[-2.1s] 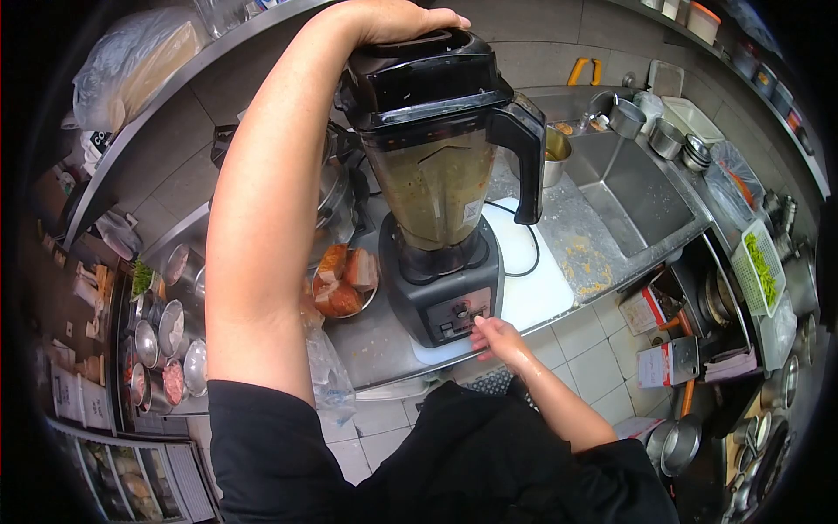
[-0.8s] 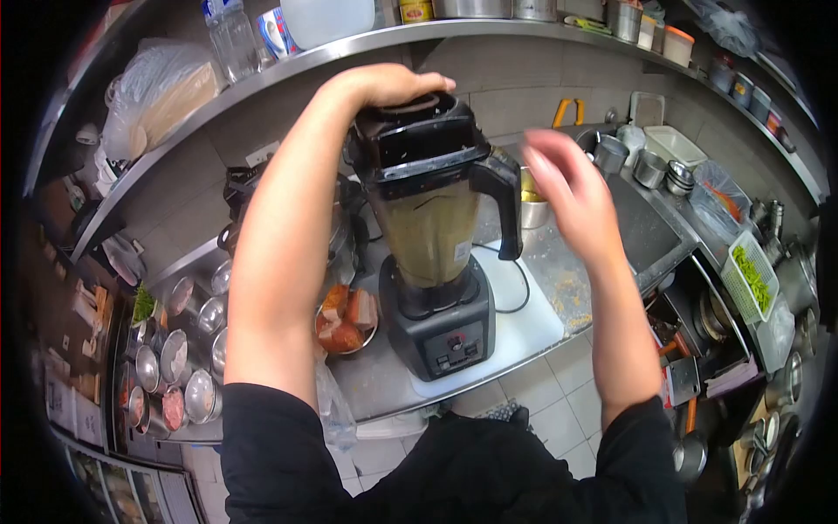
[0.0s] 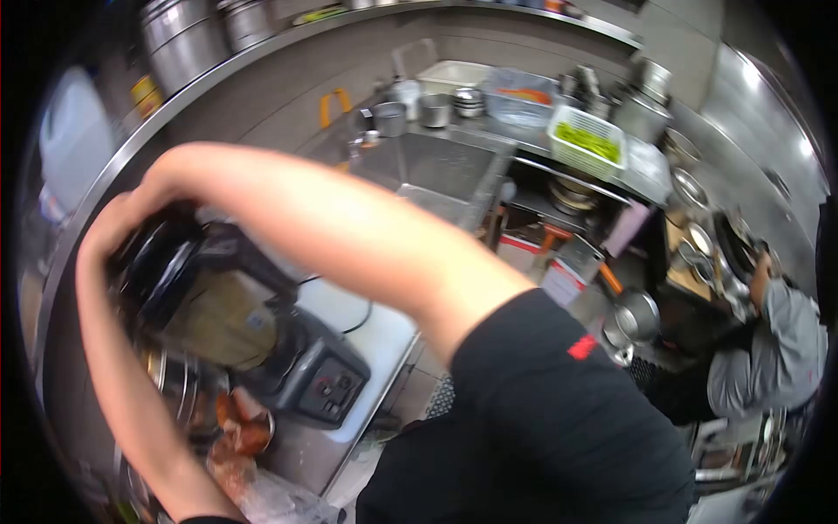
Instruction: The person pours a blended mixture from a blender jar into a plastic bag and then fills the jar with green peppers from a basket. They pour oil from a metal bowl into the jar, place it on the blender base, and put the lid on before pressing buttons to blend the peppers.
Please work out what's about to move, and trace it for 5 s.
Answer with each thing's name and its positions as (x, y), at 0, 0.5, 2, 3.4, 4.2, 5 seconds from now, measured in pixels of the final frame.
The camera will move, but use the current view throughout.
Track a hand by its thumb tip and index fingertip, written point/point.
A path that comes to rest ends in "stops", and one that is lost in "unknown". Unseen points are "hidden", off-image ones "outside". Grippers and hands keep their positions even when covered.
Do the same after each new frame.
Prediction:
clear blender jar with black handle: (220, 317) (220, 317) (201, 269) (519, 67) (518, 54) (521, 54)
black blender lid: (157, 262) (131, 217) (402, 222) hidden hidden hidden
left hand: (153, 199)/(152, 203) (93, 138)/(105, 151) (96, 288)/(114, 238) (483, 81)/(493, 82) (504, 40)/(502, 39) (509, 38)/(508, 37)
right hand: (120, 226)/(149, 211) (101, 173)/(116, 192) (221, 235)/(238, 214) (546, 60)/(545, 65) (543, 69)/(539, 68) (544, 73)/(538, 71)

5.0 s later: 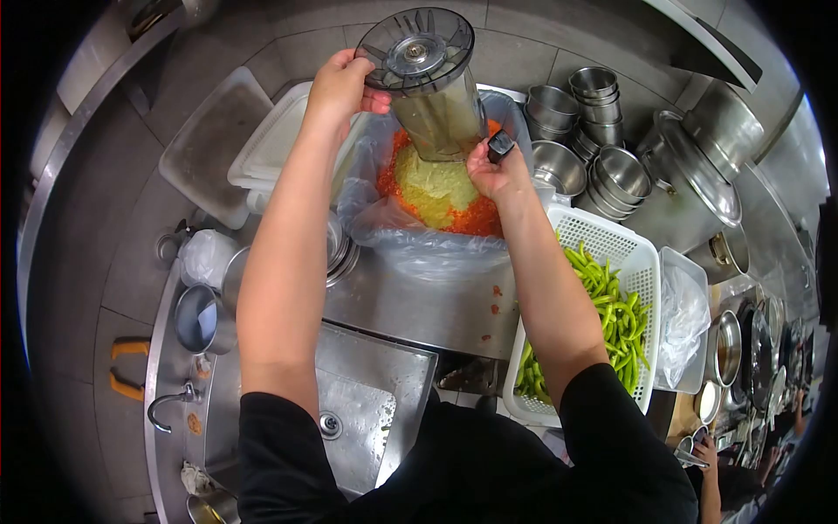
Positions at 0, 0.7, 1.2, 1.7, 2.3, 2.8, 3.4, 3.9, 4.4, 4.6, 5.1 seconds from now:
clear blender jar with black handle: (431, 92) (433, 96) (436, 105) (433, 101) (432, 121) (431, 232) (438, 286) (445, 284) stops
left hand: (371, 59)/(373, 52) (377, 62)/(378, 55) (379, 72)/(382, 65) (368, 68)/(374, 60) (351, 136)/(348, 116) (350, 292)/(349, 272) (422, 347)/(408, 326) (558, 401)/(563, 394) (559, 391)/(564, 383) stops
right hand: (506, 133)/(488, 134) (505, 138)/(489, 139) (506, 149)/(491, 151) (505, 146)/(494, 148) (513, 152)/(505, 157) (508, 264)/(521, 230) (488, 353)/(506, 320) (614, 308)/(635, 307) (590, 326)/(622, 289) (592, 321)/(622, 284) (623, 314)/(636, 276)

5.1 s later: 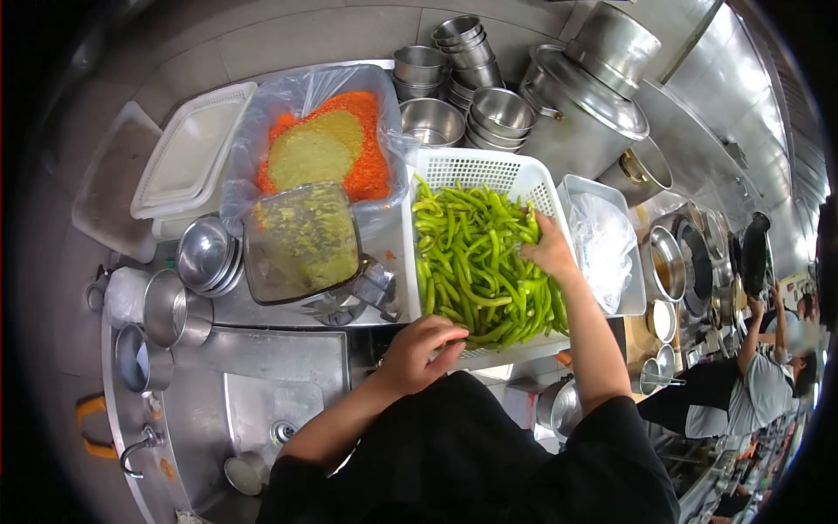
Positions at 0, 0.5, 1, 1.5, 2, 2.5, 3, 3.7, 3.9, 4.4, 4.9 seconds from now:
handful of green peppers: (534, 233) (519, 130) (310, 270) (319, 266) stops
handful of green peppers: hidden hidden hidden hidden hidden hidden (457, 211) (471, 209) (478, 187) (488, 129) (333, 74)
left hand: (461, 344)/(462, 330) (233, 312)/(237, 297) (218, 341)/(224, 331) (391, 314)/(388, 304) (420, 272)/(408, 255) (411, 301)/(406, 285) (339, 395)/(330, 374) (294, 252)/(290, 207) (245, 236)/(240, 206) (237, 208)/(241, 194) (158, 193)/(177, 163)
right hand: (525, 246)/(531, 205) (534, 156)/(489, 95) (285, 268)/(265, 253) (434, 208)/(415, 201) (454, 258)/(474, 202) (451, 226)/(454, 180) (461, 229)/(447, 190) (476, 222)/(454, 189) (488, 201)/(466, 165) (491, 143)/(483, 97) (294, 51)/outside

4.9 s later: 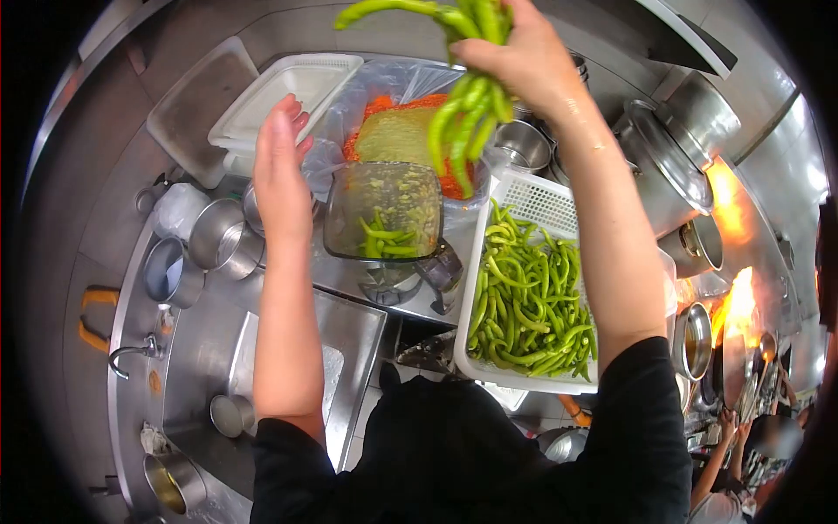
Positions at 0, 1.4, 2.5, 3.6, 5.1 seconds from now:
handful of green peppers: (469, 72) (389, 226) (389, 226) hidden hidden
handful of green peppers: hidden hidden (544, 250) (365, 161) (374, 209)
left hand: (278, 114)/(298, 98) (495, 340)/(498, 305) (489, 344)/(495, 311) (290, 188)/(309, 159) (444, 325)/(442, 320)
right hand: (455, 41)/outside (553, 225)/(563, 230) (541, 255)/(562, 237) (343, 141)/(375, 107) (489, 243)/(514, 202)

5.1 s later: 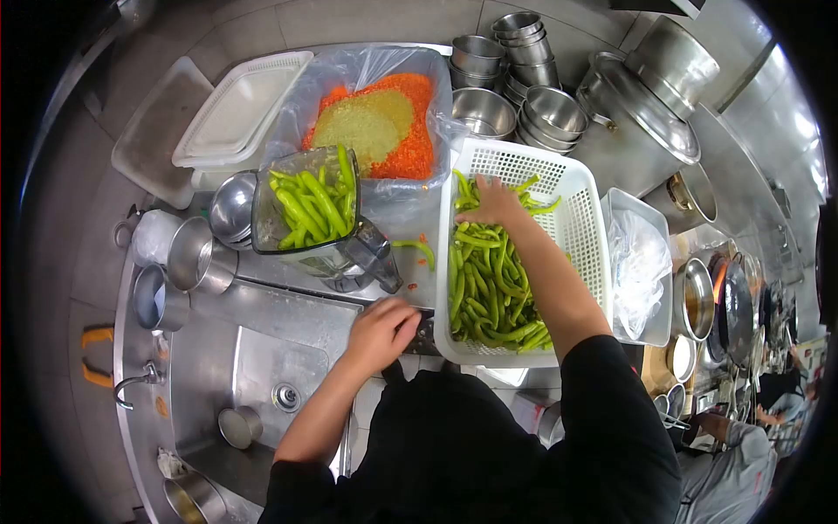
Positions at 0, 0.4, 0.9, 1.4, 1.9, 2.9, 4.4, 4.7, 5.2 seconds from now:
single green pepper: (416, 248) (425, 253) (377, 330) (314, 192) hidden hidden hidden hidden hidden
handful of green peppers: hidden (484, 206) (521, 185) (520, 84) (277, 185) (315, 195) stops
handful of green peppers: hidden hidden hidden hidden hidden hidden hidden (533, 220) (538, 191)
left hand: (411, 314)/(409, 309) (418, 252)/(417, 242) (356, 341)/(352, 324) (284, 191)/(288, 166) (197, 174)/(221, 145) (304, 208)/(302, 177) (337, 200)/(325, 169) (327, 192)/(314, 163) (233, 171)/(251, 155)
right hand: (459, 220)/(482, 173) (473, 225)/(470, 187) (510, 192)/(509, 164) (500, 80)/(500, 49) (281, 204)/(281, 164) (332, 214)/(340, 191) (521, 233)/(531, 196) (531, 234)/(532, 209) (538, 202)/(539, 181)

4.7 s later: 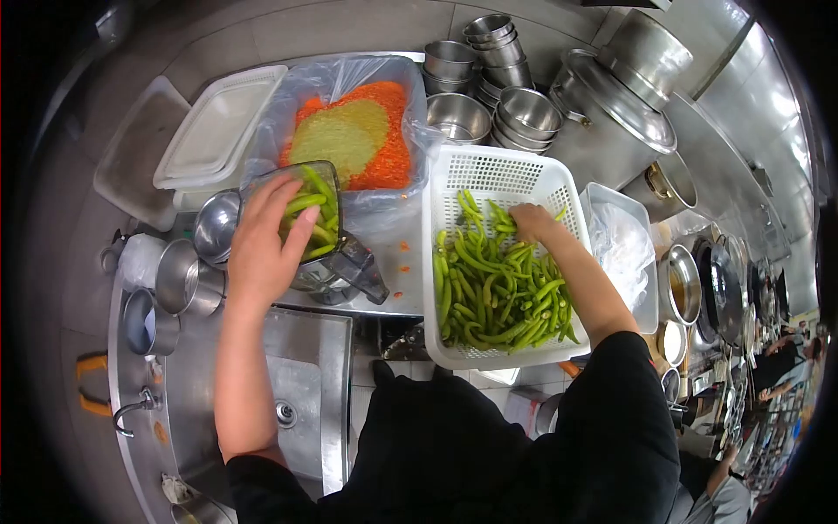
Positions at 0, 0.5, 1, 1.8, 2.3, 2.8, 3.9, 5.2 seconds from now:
clear blender jar with black handle: (301, 227) (301, 227) (301, 227) (301, 227) (301, 227) (301, 227) (260, 357) outside
handful of green peppers: (513, 220) (517, 191) (235, 203) (296, 213) (280, 225) (302, 215) hidden hidden
left hand: (309, 209)/(294, 181) (216, 194)/(232, 177) (159, 214)/(195, 169) (289, 215)/(284, 200) (272, 239)/(243, 196) (296, 223)/(299, 197) (194, 426)/(130, 355) outside
right hand: (512, 234)/(511, 210) (517, 203)/(516, 181) (244, 217)/(240, 189) (318, 175)/(323, 141) (287, 199)/(297, 189) (342, 240)/(364, 219) (310, 364)/(315, 320) outside

